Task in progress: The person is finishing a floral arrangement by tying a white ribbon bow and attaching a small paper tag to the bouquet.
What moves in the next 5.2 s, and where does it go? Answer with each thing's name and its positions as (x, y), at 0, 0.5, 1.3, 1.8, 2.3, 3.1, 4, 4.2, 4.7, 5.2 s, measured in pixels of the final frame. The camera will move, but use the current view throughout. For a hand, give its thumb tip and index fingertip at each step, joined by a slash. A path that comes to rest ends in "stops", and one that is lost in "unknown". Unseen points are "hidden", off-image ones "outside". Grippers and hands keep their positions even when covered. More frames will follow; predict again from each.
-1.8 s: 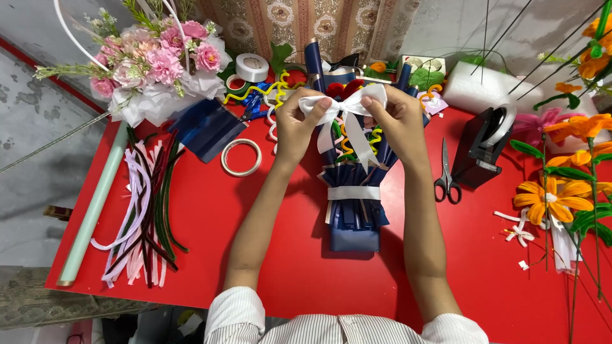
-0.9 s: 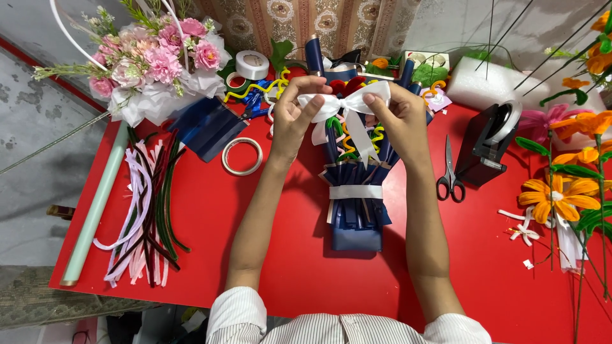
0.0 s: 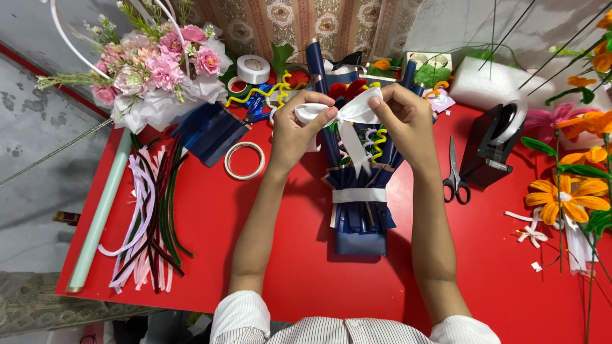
white ribbon bow: (338, 115) (343, 118) (341, 114) (341, 113) (347, 120) (343, 114) (345, 113) (343, 113) (345, 111) (348, 105)
left hand: (337, 110)/(333, 103) (343, 117)/(339, 108) (330, 105)/(335, 102) (330, 107)/(335, 103) (340, 112)/(342, 112) (310, 102)/(323, 108) (308, 108)/(323, 111) (307, 106)/(321, 109) (311, 102)/(328, 106) (324, 110)/(324, 93)
right hand: (371, 98)/(369, 104) (373, 97)/(369, 101) (374, 93)/(370, 95) (370, 96)/(366, 107) (369, 97)/(368, 106) (374, 94)/(367, 100) (385, 94)/(377, 104) (383, 95)/(375, 105) (383, 92)/(377, 103) (387, 90)/(379, 98)

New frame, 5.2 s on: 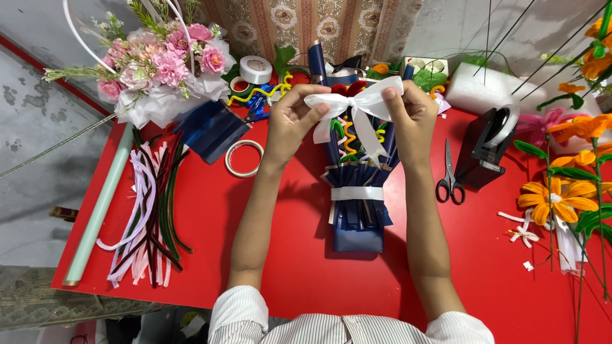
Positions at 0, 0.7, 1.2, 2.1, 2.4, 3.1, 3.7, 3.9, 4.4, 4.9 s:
white ribbon bow: (351, 101) (345, 101) (364, 82) (335, 86) (336, 89) (344, 95) (350, 94) (353, 93) (344, 97) (335, 98)
left hand: (328, 105)/(328, 90) (314, 95)/(317, 91) (326, 97)/(326, 86) (326, 99)/(322, 95) (322, 98)/(318, 86) (317, 95)/(315, 86) (314, 93)/(321, 88) (311, 91)/(312, 85) (343, 107)/(324, 85) (328, 100)/(303, 79)
right hand: (389, 87)/(381, 96) (379, 91)/(378, 107) (405, 82)/(398, 96) (351, 114)/(345, 109) (382, 85)/(375, 76) (373, 92)/(371, 95) (384, 86)/(380, 87) (388, 85)/(383, 85) (377, 88)/(373, 87) (353, 103)/(372, 64)

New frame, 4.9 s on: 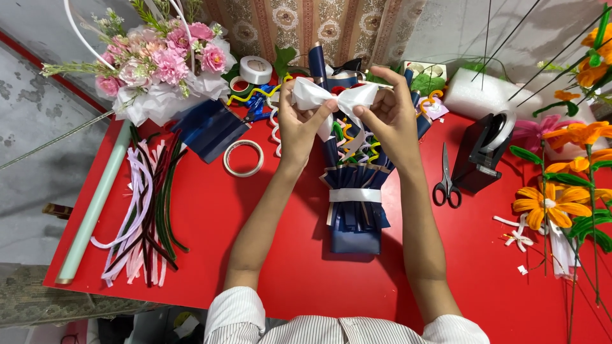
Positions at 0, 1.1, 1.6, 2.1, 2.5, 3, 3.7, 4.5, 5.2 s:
white ribbon bow: (337, 100) (333, 103) (336, 103) (343, 104) (340, 97) (344, 101) (358, 108) stops
left hand: (330, 102)/(305, 80) (330, 101)/(307, 76) (331, 101)/(309, 75) (336, 105)/(320, 83) (332, 98)/(324, 86) (332, 100)/(324, 87) (343, 106)/(342, 102) (335, 109)/(334, 90) (348, 112)/(339, 102)
right hand: (354, 106)/(375, 68) (363, 104)/(377, 69) (366, 104)/(377, 71) (365, 96)/(365, 107) (368, 97)/(371, 109) (372, 93)/(364, 87) (361, 106)/(362, 105) stops

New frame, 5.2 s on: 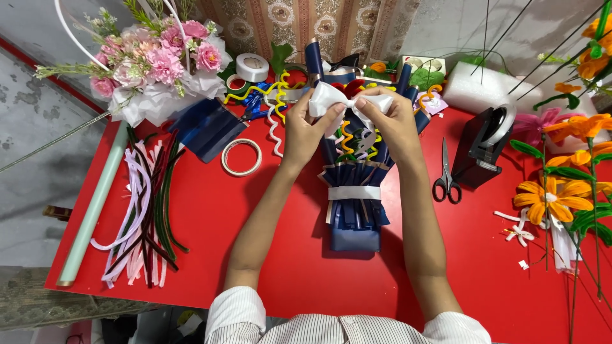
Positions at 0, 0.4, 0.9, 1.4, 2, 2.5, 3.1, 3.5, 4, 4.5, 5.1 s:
white ribbon bow: (350, 103) (350, 106) (349, 106) (351, 109) (365, 121) (360, 159) (358, 191) (354, 188) stops
left hand: (344, 107)/(335, 97) (346, 111)/(336, 100) (345, 111)/(335, 100) (350, 112)/(336, 103) (357, 118)/(359, 113) (339, 150)/(342, 149) (334, 183)/(337, 180) (334, 181)/(336, 180) (336, 184)/(332, 182) (332, 182)/(330, 181) (331, 183)/(330, 183)
right hand: (355, 101)/(354, 101) (357, 100)/(354, 101) (357, 98)/(352, 94) (368, 107)/(370, 105) (396, 125)/(394, 132) (399, 150)/(389, 155) (382, 184)/(382, 179) (371, 190)/(375, 172) (373, 189)/(374, 181) stops

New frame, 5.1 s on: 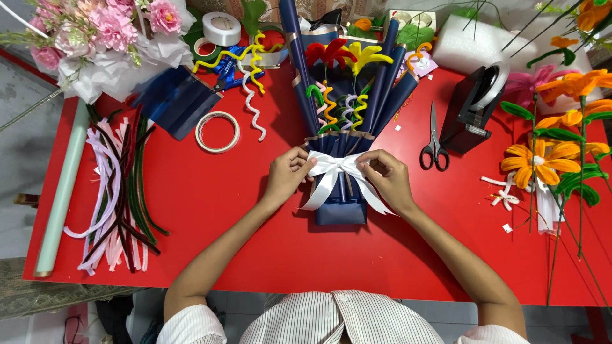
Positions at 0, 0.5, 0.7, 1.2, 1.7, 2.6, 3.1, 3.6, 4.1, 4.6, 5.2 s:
left hand: (313, 161)/(313, 161) (313, 162)/(313, 161) (313, 163)/(313, 161) (313, 163)/(312, 163) (314, 164)/(312, 164) (340, 178)/(339, 174) (343, 183)/(342, 169) (340, 178)/(340, 167) (334, 168)/(337, 162) (336, 181)/(341, 170) (337, 182)/(346, 170)
right hand: (357, 164)/(356, 157) (358, 164)/(357, 158) (358, 163)/(356, 157) (360, 164)/(356, 156) (359, 167)/(355, 158) (371, 165)/(369, 171) (360, 168)/(363, 171) (361, 167)/(366, 171) (364, 163)/(365, 172) (359, 168)/(364, 172) (361, 167)/(365, 173)

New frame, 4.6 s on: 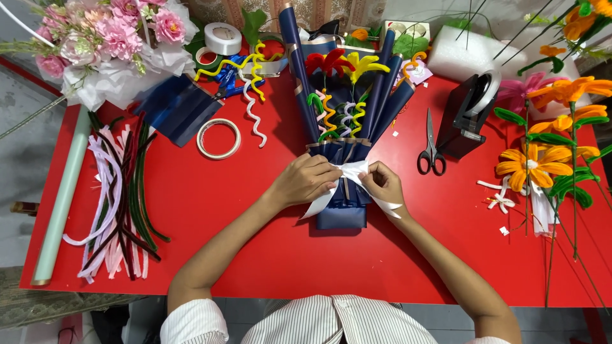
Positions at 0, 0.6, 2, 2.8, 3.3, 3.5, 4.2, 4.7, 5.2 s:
right hand: (359, 172)/(363, 177) (360, 172)/(364, 178) (363, 177)/(365, 179) (363, 176)/(366, 181) (363, 177)/(364, 184) (364, 176)/(365, 183) (365, 210)/(369, 221) (359, 217)/(363, 231) (361, 219)/(364, 229)

